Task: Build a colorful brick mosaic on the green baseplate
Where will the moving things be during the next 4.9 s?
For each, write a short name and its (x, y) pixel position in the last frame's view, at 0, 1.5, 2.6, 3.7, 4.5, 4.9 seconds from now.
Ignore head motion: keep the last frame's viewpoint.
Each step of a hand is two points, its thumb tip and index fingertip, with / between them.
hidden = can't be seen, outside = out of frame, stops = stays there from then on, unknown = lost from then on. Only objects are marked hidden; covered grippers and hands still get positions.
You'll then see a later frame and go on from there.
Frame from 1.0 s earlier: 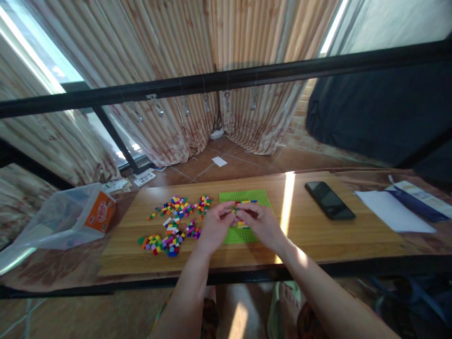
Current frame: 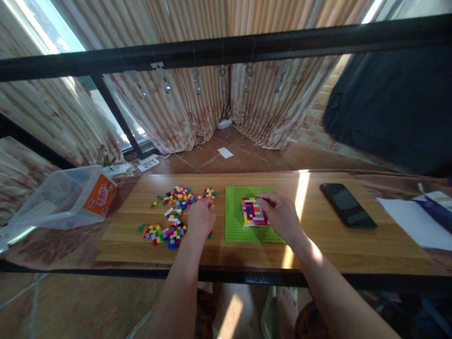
small green brick: (257, 199) (242, 201) (245, 199) hidden hidden hidden
small dark green brick: hidden hidden hidden hidden (247, 202) (256, 197)
left hand: (211, 208)/(216, 207) (241, 208)/(249, 208) (241, 210)/(247, 202) (205, 203)/(209, 202) (249, 206)/(247, 207) (238, 204)/(239, 203)
right hand: (257, 199)/(254, 199) (246, 197)/(241, 203) (250, 196)/(240, 191) (256, 197)/(251, 191) (247, 204)/(247, 205) (257, 197)/(256, 191)

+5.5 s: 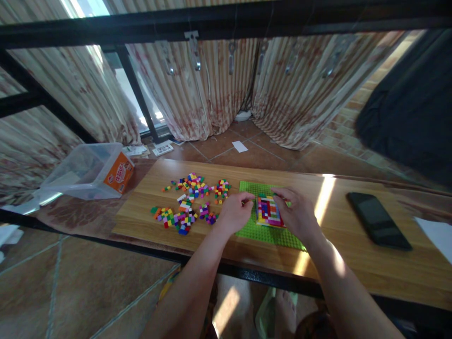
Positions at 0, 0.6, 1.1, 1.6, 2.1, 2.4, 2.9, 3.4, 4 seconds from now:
small dark green brick: (274, 196) (267, 197) (264, 195) (262, 195) hidden hidden hidden hidden hidden
small orange brick: hidden hidden hidden hidden (255, 203) (258, 200) (259, 199) (270, 197) (269, 198)
left hand: (251, 203)/(256, 200) (252, 204)/(257, 200) (253, 205)/(257, 201) (254, 206)/(255, 197) (254, 205)/(256, 203) (254, 202)/(259, 203) (257, 202)/(259, 187) (260, 204)/(261, 189) (248, 199)/(251, 189)
right hand: (276, 196)/(268, 192) (271, 196)/(265, 195) (270, 196)/(261, 193) (267, 197)/(262, 195) (267, 197)/(264, 191) (269, 194)/(264, 192) (261, 201)/(256, 201) (272, 197)/(265, 198) (268, 195)/(268, 195)

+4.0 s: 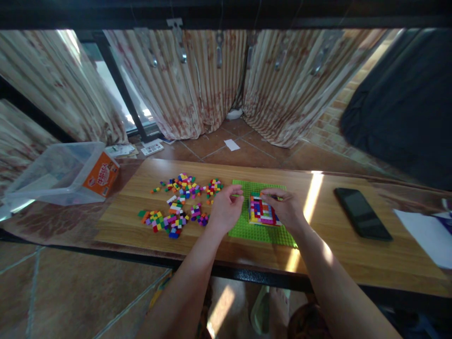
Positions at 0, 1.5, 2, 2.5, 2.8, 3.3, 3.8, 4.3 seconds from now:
pile of loose colorful bricks: (179, 204) (179, 208) (188, 204) (191, 205) (193, 209) (195, 215) (189, 210) (189, 210)
left hand: (241, 199)/(243, 188) (154, 212)/(144, 201) (175, 198)/(165, 189) (163, 181)/(162, 176) (172, 179)/(181, 178) (174, 186)/(185, 183) (174, 259)/(166, 243) (177, 251)/(177, 249)
right hand: (260, 194)/(261, 193) (211, 194)/(214, 184) (195, 191)/(197, 186) (186, 172)/(185, 171) (179, 176)/(174, 176) (189, 181)/(185, 184) (212, 239)/(214, 236) (207, 230)/(207, 233)

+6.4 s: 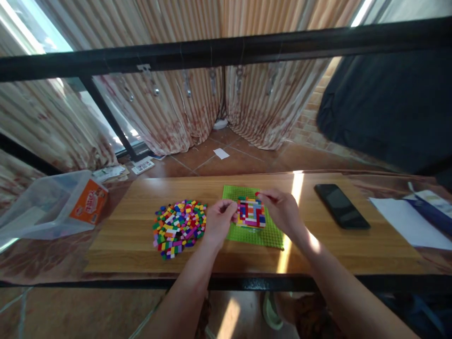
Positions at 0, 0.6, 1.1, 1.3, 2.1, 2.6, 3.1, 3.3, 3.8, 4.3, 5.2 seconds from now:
small light blue brick: hidden hidden hidden hidden hidden (240, 204) (242, 203) (244, 202) (259, 202) stops
left hand: (241, 203)/(238, 209) (243, 202)/(241, 208) (246, 204)/(244, 211) (246, 204)/(244, 211) (245, 205)/(243, 211) (244, 203)/(242, 207) (246, 204)/(246, 203) (247, 204)/(246, 203) (243, 206)/(243, 205) (245, 206)/(244, 207) (235, 206)/(236, 199)
right hand: (257, 198)/(254, 201) (256, 196)/(251, 203) (258, 201)/(253, 204) (258, 200)/(252, 204) (257, 203)/(251, 206) (257, 199)/(251, 196) (243, 204)/(239, 204) (247, 202)/(241, 203) (264, 200)/(256, 202) (262, 201)/(255, 204) (263, 199)/(255, 198)

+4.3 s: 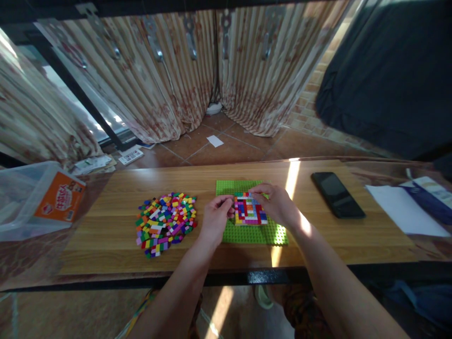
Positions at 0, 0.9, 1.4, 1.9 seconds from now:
small dark blue brick: hidden (224, 198) (230, 196) (262, 188)
left hand: (236, 198)/(235, 199) (224, 199)/(226, 191) (232, 193)/(230, 188) (230, 195)/(229, 192)
right hand: (254, 192)/(246, 196) (255, 190)/(247, 188) (237, 200)/(229, 197) (265, 188)/(261, 188)

